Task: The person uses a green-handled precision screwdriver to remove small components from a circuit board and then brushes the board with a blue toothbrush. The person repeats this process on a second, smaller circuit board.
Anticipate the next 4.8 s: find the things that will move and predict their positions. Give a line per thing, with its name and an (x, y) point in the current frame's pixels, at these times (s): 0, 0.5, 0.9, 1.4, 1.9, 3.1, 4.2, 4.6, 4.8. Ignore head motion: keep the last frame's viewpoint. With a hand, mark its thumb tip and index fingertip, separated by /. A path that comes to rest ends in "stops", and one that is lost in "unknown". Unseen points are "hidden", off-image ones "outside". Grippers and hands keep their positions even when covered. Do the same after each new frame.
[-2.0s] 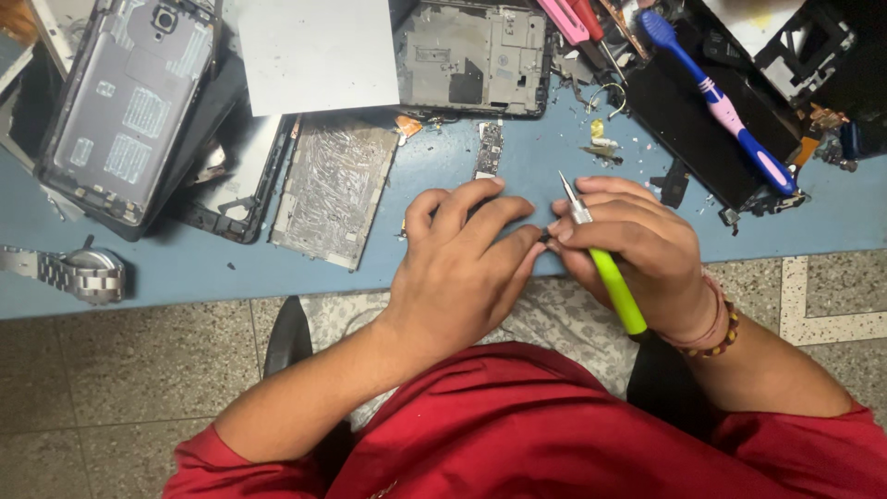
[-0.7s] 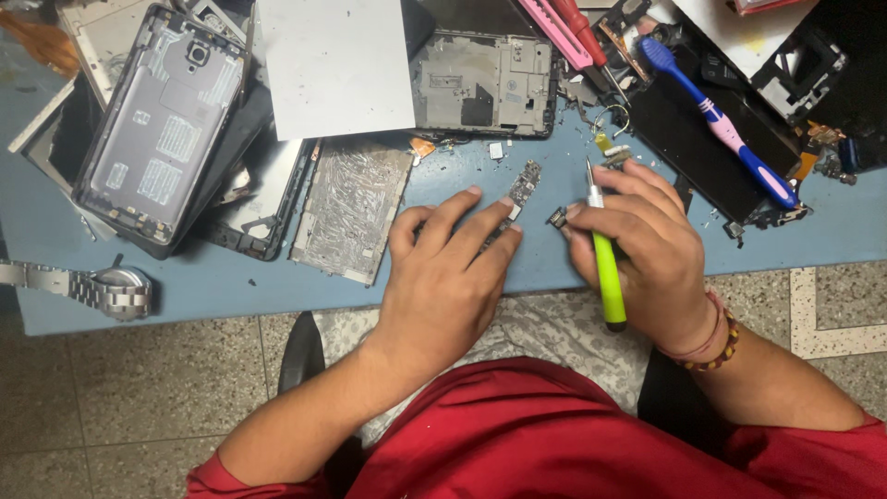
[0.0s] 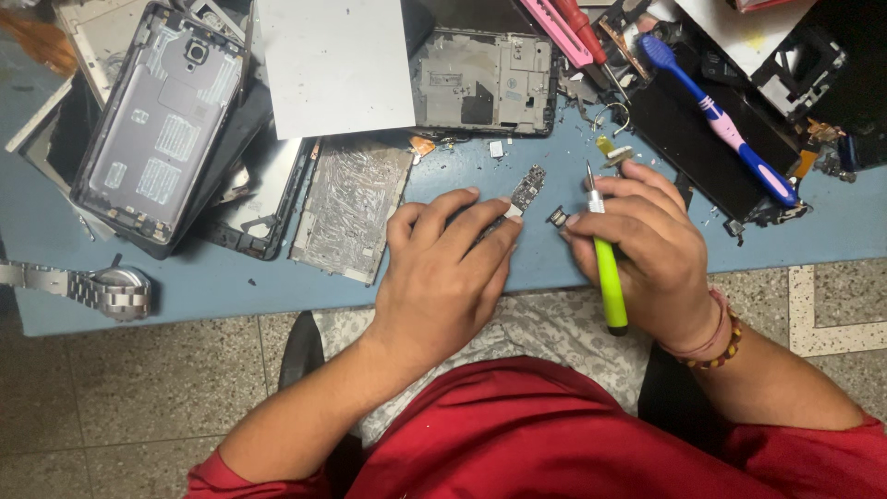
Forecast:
green-handled precision screwdriver: (606, 256) (607, 259) (595, 265) (636, 261) (643, 266) (631, 266) (637, 266) (629, 268) (624, 272)
left hand: (504, 256)/(515, 224) (508, 256)/(513, 228) (509, 258)/(514, 227) (506, 255)/(514, 230) (506, 254)/(512, 229) (505, 255)/(514, 230) (502, 260)/(514, 229) (485, 253)/(509, 222) (479, 249)/(509, 216)
right hand: (570, 235)/(579, 222) (568, 236)/(578, 223) (556, 250)/(570, 233) (581, 249)/(590, 229) (595, 276)/(594, 236) (577, 270)/(584, 238) (576, 266)/(590, 236) (570, 252)/(588, 236) (567, 253)/(581, 242)

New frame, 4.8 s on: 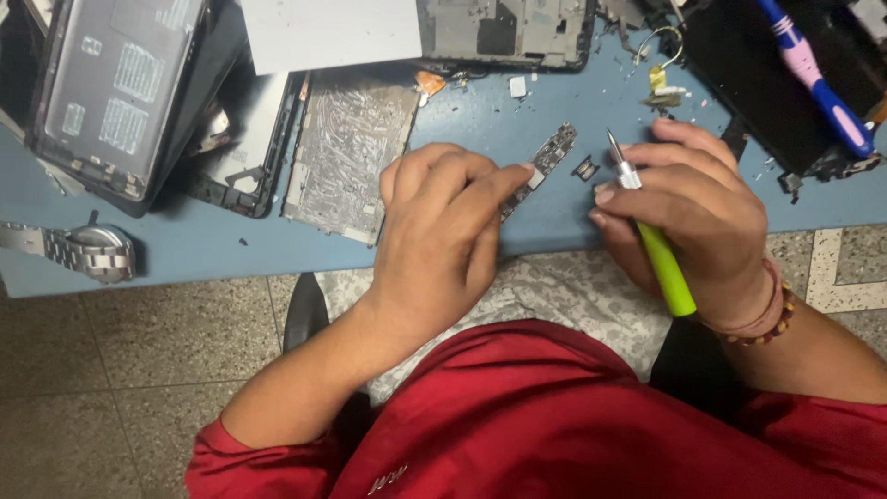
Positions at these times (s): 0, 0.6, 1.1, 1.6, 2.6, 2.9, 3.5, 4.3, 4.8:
green-handled precision screwdriver: (651, 233) (584, 219) (566, 205) (553, 216) (709, 165) (681, 181) (602, 241) (624, 218) (643, 199)
narrow circuit board: (538, 172) (516, 191) (489, 161) (460, 130) (625, 91) (597, 115) (546, 192) (554, 153) (551, 160)
left hand: (491, 207)/(526, 170) (483, 186)/(505, 156) (493, 191)/(511, 149) (504, 226)/(523, 189) (552, 298)/(530, 155) (560, 289)/(507, 139) (534, 224)/(535, 174) (516, 218)/(533, 189) (543, 235)/(530, 219)
right hand: (588, 210)/(605, 199) (536, 214)/(544, 186) (525, 204)/(524, 181) (530, 188)/(534, 179) (662, 125)/(687, 125) (632, 136)/(651, 144) (572, 216)/(569, 209) (576, 204)/(590, 186) (602, 180)/(614, 169)

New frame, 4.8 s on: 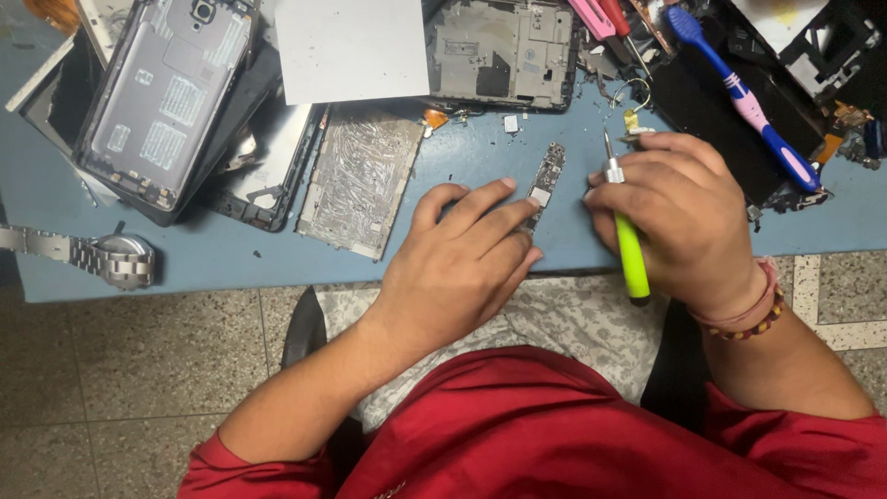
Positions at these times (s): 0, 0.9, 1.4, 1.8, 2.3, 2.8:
left hand: (534, 256)/(523, 241) (536, 260)/(532, 223) stops

